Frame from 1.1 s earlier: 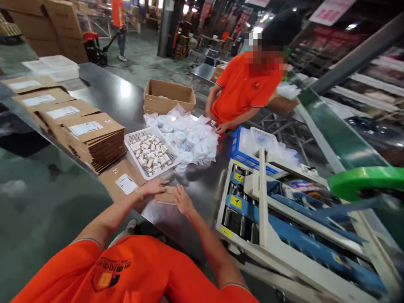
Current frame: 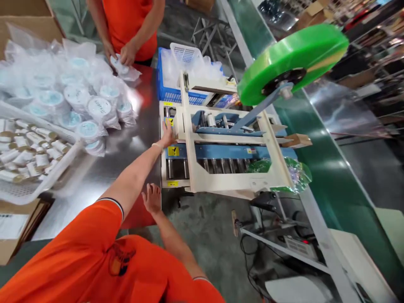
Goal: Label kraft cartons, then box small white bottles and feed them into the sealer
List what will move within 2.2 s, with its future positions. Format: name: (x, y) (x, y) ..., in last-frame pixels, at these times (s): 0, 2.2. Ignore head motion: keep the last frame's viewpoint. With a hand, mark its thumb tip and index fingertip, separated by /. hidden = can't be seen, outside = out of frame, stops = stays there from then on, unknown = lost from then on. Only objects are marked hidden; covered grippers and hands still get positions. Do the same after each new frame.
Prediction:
small kraft carton: (172, 130) (341, 184)
small kraft carton: (16, 226) (109, 209)
left hand: (182, 139)/(171, 120) (106, 192)/(106, 184)
right hand: (143, 193)/(146, 185) (92, 213)/(92, 215)

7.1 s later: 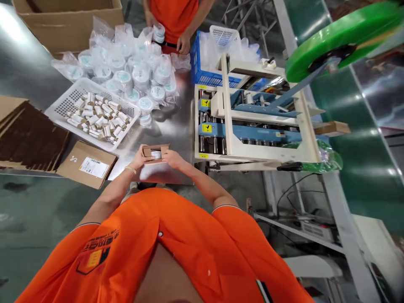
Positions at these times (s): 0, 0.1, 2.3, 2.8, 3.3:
small kraft carton: (155, 153) (154, 155) (211, 116) (211, 116) hidden
black crank handle: (207, 169) (207, 169) (207, 169) (211, 172) (214, 175)
left hand: (152, 157)/(150, 146) (151, 154)/(150, 147) (153, 171)/(153, 160) (147, 177)/(144, 168) (152, 180)/(151, 171)
right hand: (162, 159)/(162, 158) (163, 156)/(162, 147) unknown

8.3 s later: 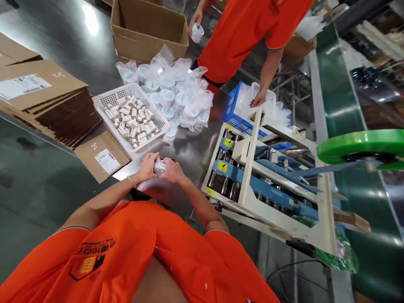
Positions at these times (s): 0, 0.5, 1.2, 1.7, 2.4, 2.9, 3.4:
small kraft carton: (159, 171) (155, 167) (158, 170) (159, 174) (160, 171) (182, 166) hidden
small white bottle with gold cap: hidden (150, 129) (163, 165) hidden hidden hidden hidden
left hand: (161, 174)/(161, 155) (164, 173)/(162, 176) (165, 174)/(160, 174) (167, 174)/(168, 166) (157, 160)/(158, 156) (162, 167)/(158, 151) unknown
right hand: (161, 177)/(160, 167) (145, 131)/(145, 129) (162, 164)/(163, 166) (166, 165)/(166, 166) (166, 165)/(169, 154) (173, 172)/(181, 162) (181, 181)/(187, 175)

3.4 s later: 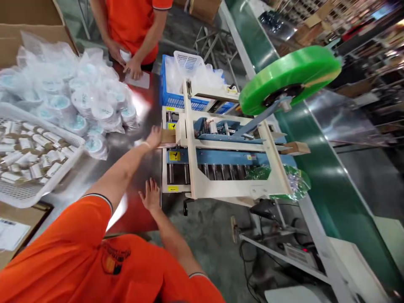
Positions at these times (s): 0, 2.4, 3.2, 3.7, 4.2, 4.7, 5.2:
small kraft carton: (18, 231) (76, 220) (107, 194) (112, 193) (107, 186) (103, 187) (83, 194)
right hand: (140, 192)/(145, 181) (95, 203)/(96, 205) (105, 209)/(98, 209) (114, 199)/(110, 198) (108, 188)/(108, 190) (107, 201)/(110, 180) (107, 164)/(106, 170)

